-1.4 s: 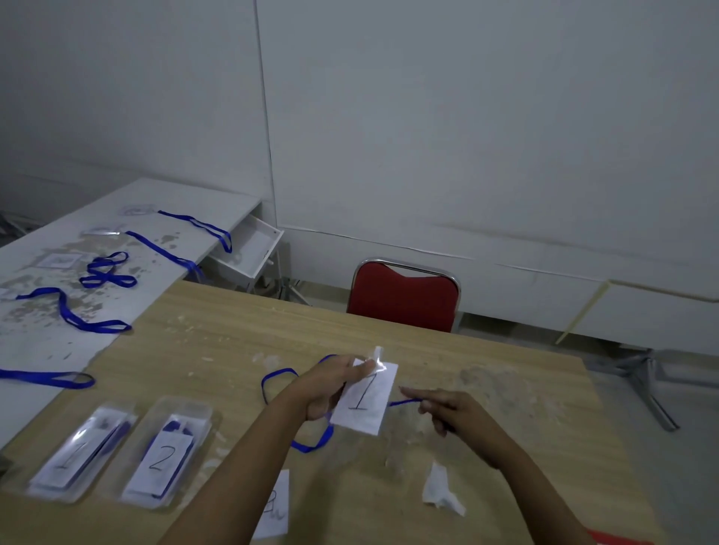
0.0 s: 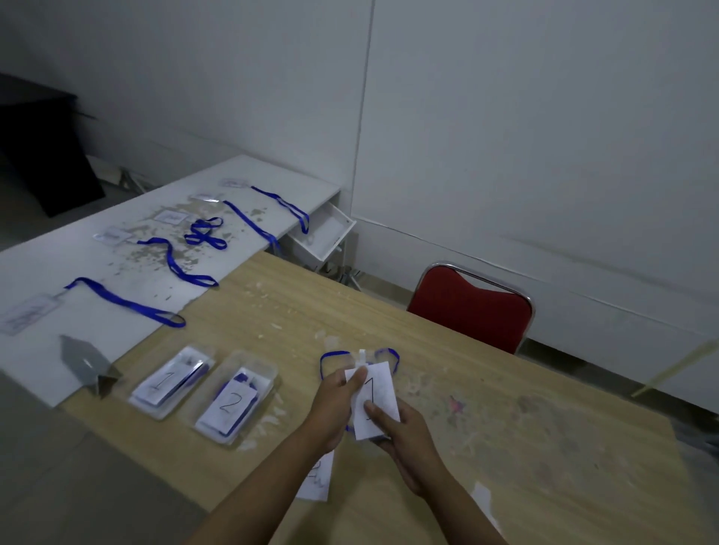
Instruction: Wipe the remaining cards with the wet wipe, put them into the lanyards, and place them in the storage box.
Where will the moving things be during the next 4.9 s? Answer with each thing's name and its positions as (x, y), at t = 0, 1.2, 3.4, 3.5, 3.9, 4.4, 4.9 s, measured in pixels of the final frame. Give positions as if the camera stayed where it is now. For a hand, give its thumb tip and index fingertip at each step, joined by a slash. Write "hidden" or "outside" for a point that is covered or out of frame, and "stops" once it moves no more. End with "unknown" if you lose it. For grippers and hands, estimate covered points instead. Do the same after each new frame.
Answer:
card marked 1 with blue lanyard: (372, 400) (188, 361) hidden (173, 374) stops
left hand: (363, 370)/(374, 372) (183, 346)/(182, 352) unknown
right hand: (367, 405)/(362, 393) (181, 362)/(184, 360) unknown

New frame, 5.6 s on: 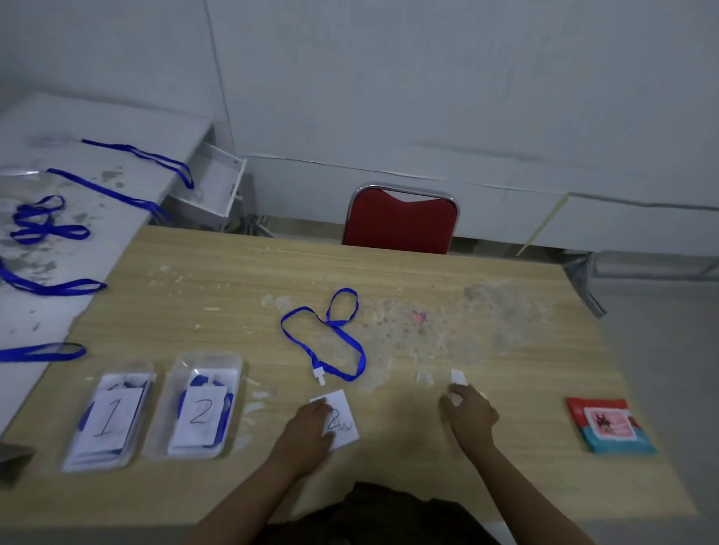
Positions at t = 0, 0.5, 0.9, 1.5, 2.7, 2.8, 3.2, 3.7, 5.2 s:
white wet wipe: (458, 384) (425, 375) (369, 388) (292, 382) (351, 425) (361, 446) (346, 425) (365, 442) (350, 421)
left hand: (334, 425)/(331, 398) (356, 392)/(362, 389) (386, 400)/(374, 385) (290, 396)/(296, 384) (358, 450)/(341, 411) (365, 464)/(352, 423) (355, 444)/(337, 405) (362, 465)/(357, 424) (354, 437)/(339, 399)
right hand: (446, 398)/(450, 390) (434, 371)/(436, 367) (382, 377)/(378, 370) (362, 389)/(357, 394) (379, 398)/(341, 385) (380, 400)/(342, 384) (380, 398)/(342, 385) (377, 403)/(343, 383) (358, 394)/(344, 389)

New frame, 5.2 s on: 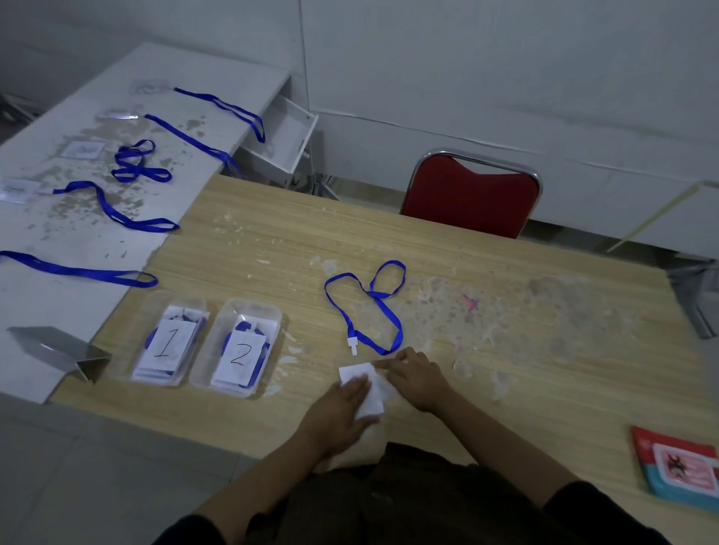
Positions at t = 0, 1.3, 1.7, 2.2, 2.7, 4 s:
white wet wipe: (374, 394) (370, 386) (370, 413) (355, 377) (383, 412) (318, 374)
left hand: (376, 411)/(368, 370) (374, 410)/(365, 367) (367, 427)/(365, 387) (368, 402)/(355, 361) (386, 434)/(384, 386) (308, 388)/(316, 368)
right hand: (388, 370)/(375, 361) (387, 363)/(375, 361) (389, 360)/(376, 360) (387, 363)/(375, 362) (389, 363)/(376, 362) (368, 399)/(377, 350)

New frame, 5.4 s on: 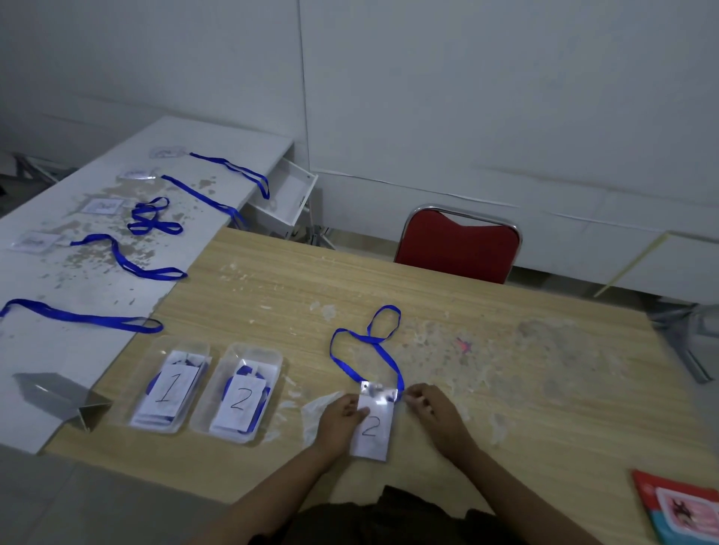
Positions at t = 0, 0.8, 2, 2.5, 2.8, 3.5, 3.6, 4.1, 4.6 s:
card marked 2 with blue lanyard: (373, 424) (373, 328) (360, 346) (385, 390) (379, 395) (385, 352) (376, 333) (360, 343) (376, 410)
left hand: (365, 410)/(364, 407) (353, 303)/(363, 308) (367, 315)/(373, 318) (396, 361)/(398, 364) (395, 368)/(395, 372) (377, 323)/(389, 324) (359, 307)/(376, 308) (361, 317)/(371, 321) (390, 379)/(393, 384)
right hand: (403, 400)/(404, 397) (396, 340)/(380, 361) (416, 351)/(408, 374) (414, 327)/(417, 350) (400, 335)/(409, 356) (413, 328)/(409, 332) (412, 341)/(409, 344) (398, 397)/(382, 392) (414, 353)/(401, 357)

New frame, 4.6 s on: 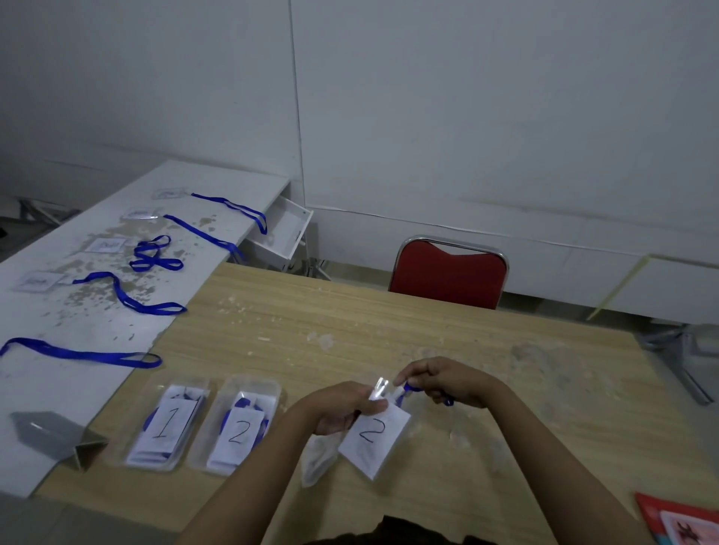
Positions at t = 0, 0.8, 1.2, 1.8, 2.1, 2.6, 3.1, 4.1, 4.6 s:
card marked 2 with blue lanyard: (374, 435) (357, 369) (354, 404) (296, 412) (256, 412) (230, 427) (228, 432) stops
left hand: (387, 404)/(390, 409) (340, 352)/(350, 348) (346, 380)/(352, 380) (280, 386)/(299, 390) (246, 385)/(264, 394) (233, 400)/(244, 413) (232, 409)/(233, 414) (235, 404)/(233, 393) (228, 450)/(246, 410)
right hand: (410, 378)/(397, 382) (367, 402)/(360, 396) (374, 394)/(361, 387) (305, 396)/(297, 393) (269, 402)/(263, 401) (246, 421)/(245, 416) (246, 427)/(246, 424) (250, 427)/(253, 422) (250, 432)/(252, 431)

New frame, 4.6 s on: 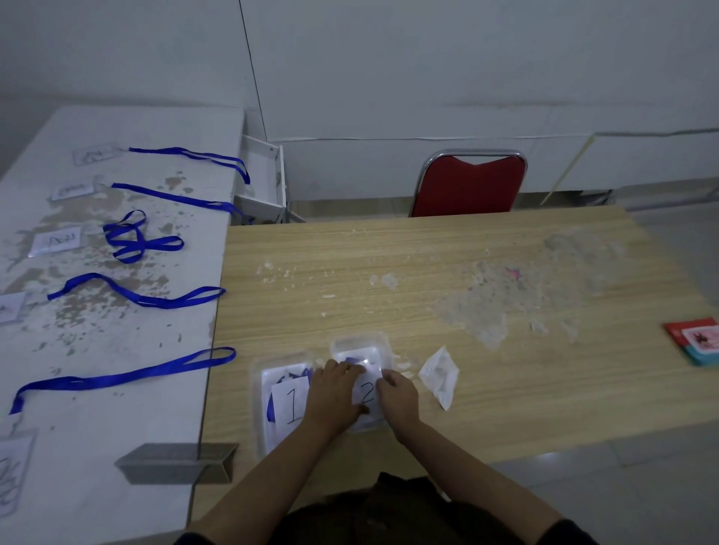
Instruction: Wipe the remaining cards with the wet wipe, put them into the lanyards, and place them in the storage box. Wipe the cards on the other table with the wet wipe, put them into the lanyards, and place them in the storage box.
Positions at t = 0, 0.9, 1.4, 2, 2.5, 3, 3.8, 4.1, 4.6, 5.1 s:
white wet wipe: (439, 375) (439, 375) (439, 375) (439, 375) (435, 376) (408, 394) outside outside outside (25, 478)
left hand: (370, 407)/(362, 367) (377, 404)/(366, 362) (376, 405)/(365, 361) (379, 410)/(378, 369) (358, 375)/(365, 360) (381, 379)/(383, 375) outside outside outside outside
right hand: (382, 384)/(377, 383) (389, 385)/(393, 373) (386, 385)/(388, 373) (390, 366)/(386, 352) (432, 403)/(436, 399) (419, 377)/(421, 381) outside outside outside (6, 464)/(8, 491)

